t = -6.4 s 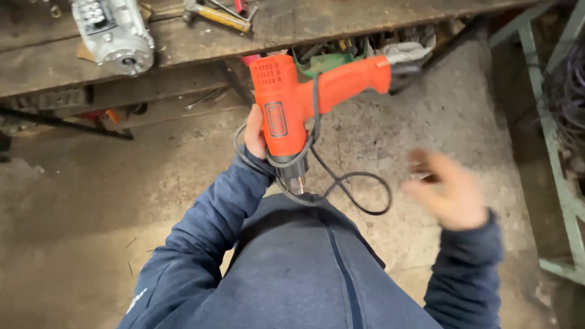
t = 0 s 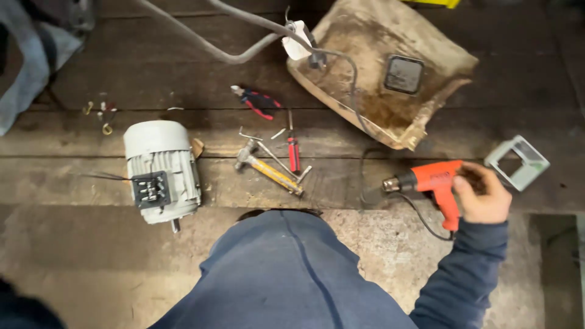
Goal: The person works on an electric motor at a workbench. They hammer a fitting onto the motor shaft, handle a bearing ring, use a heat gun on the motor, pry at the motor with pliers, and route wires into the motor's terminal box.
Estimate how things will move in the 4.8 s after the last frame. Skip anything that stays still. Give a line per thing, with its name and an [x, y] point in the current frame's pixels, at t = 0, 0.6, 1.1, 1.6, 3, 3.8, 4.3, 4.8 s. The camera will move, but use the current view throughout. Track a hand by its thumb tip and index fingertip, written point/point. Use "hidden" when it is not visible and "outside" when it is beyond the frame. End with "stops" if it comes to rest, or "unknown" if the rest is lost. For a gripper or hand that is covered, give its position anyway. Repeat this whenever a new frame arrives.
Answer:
orange heat gun: [437, 178] [464, 170] stops
grey power cord: hidden hidden [272, 21] [329, 164] [206, 80] [216, 79] [264, 88] [264, 88]
right hand: [458, 178]/[465, 166] [213, 137]/[213, 74] [205, 25]/[206, 32] [264, 154]/[255, 148] [264, 192]/[267, 184] [265, 189]/[268, 180] [292, 217]/[296, 210] outside

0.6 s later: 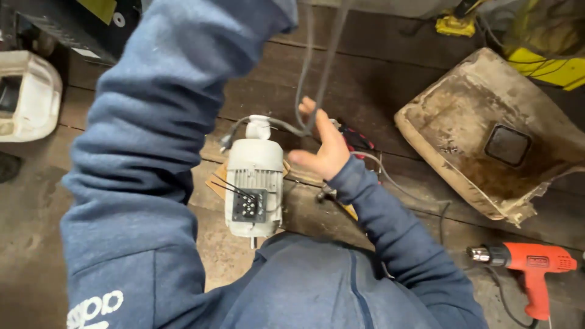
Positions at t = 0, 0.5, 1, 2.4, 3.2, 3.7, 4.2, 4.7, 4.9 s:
orange heat gun: [535, 260] [535, 260] [535, 260] [535, 260] [535, 260] [535, 260] [535, 260] outside [409, 325]
grey power cord: hidden [346, 60] [366, 204] [286, 101] [293, 102] [334, 120] [334, 120] outside [337, 324]
right hand: [292, 157]/[308, 100] [315, 58]/[310, 63] [333, 183]/[324, 175] [313, 217]/[316, 210] [315, 215]/[319, 207] [336, 250]/[341, 244] outside outside outside

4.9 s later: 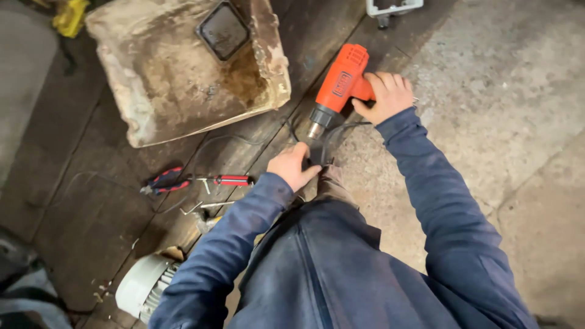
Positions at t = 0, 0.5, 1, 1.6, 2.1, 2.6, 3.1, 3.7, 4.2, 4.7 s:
orange heat gun: [343, 82] [304, 70] [302, 81] [293, 89] [310, 81] [317, 77] [312, 70] [323, 75] [315, 76] [315, 76]
grey power cord: [306, 151] [340, 122] [334, 130] [326, 79] [339, 45] [210, 121] [290, 92] [251, 122] stops
left hand: [323, 171]/[309, 157] [324, 143]/[322, 130] [304, 131]/[312, 108] [292, 71]/[291, 64] [311, 28]/[314, 17] [308, 50]/[313, 31] [270, 111]/[268, 102] [248, 155]/[244, 146] [273, 186]/[282, 180] [268, 201]/[274, 195]
right hand: [355, 102]/[367, 75] [346, 105]/[347, 82] [337, 101]/[352, 75] [343, 99]/[327, 77] [341, 64]/[342, 53] [346, 65]/[346, 57] [340, 89]/[345, 52] [344, 93]/[340, 56] [279, 185]/[275, 186] [280, 193]/[275, 191]

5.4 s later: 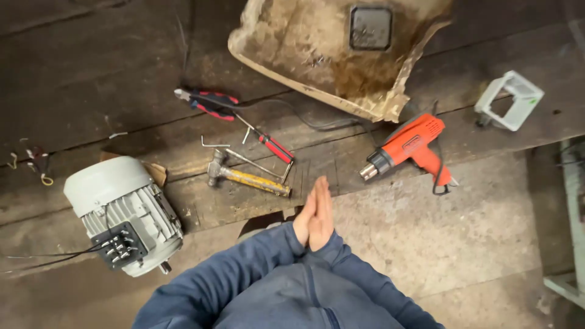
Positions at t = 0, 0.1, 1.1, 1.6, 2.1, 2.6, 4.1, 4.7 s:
left hand: [311, 196]/[322, 180] [319, 202]/[325, 178] [326, 191]/[336, 216] [333, 207]/[339, 199] [307, 186]/[320, 192] [313, 195]/[328, 212] [313, 196]/[311, 183] [306, 189]/[316, 192]
right hand: [313, 212]/[320, 187] [321, 208]/[324, 183] [322, 199]/[330, 185] [331, 27]/[327, 16] [327, 31]/[320, 23] [319, 21]/[319, 10] [319, 157]/[291, 160] [300, 171]/[303, 155]

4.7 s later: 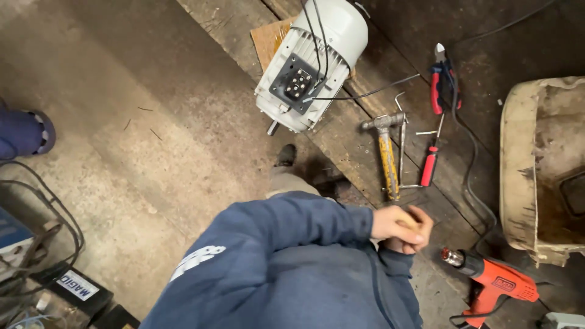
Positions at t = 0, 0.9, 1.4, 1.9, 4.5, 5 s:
left hand: [419, 239]/[415, 246] [364, 95]/[385, 57] unknown
right hand: [412, 216]/[424, 211] [408, 167]/[433, 141] [373, 214]/[378, 200] [415, 256]/[414, 243] outside unknown

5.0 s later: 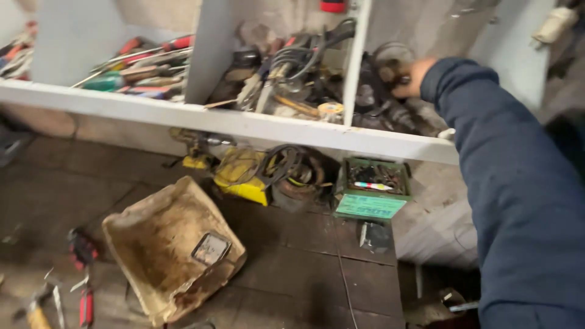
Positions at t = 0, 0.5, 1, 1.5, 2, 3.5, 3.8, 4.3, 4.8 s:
roll of black tape: [400, 79] [310, 260] outside outside outside outside outside outside outside

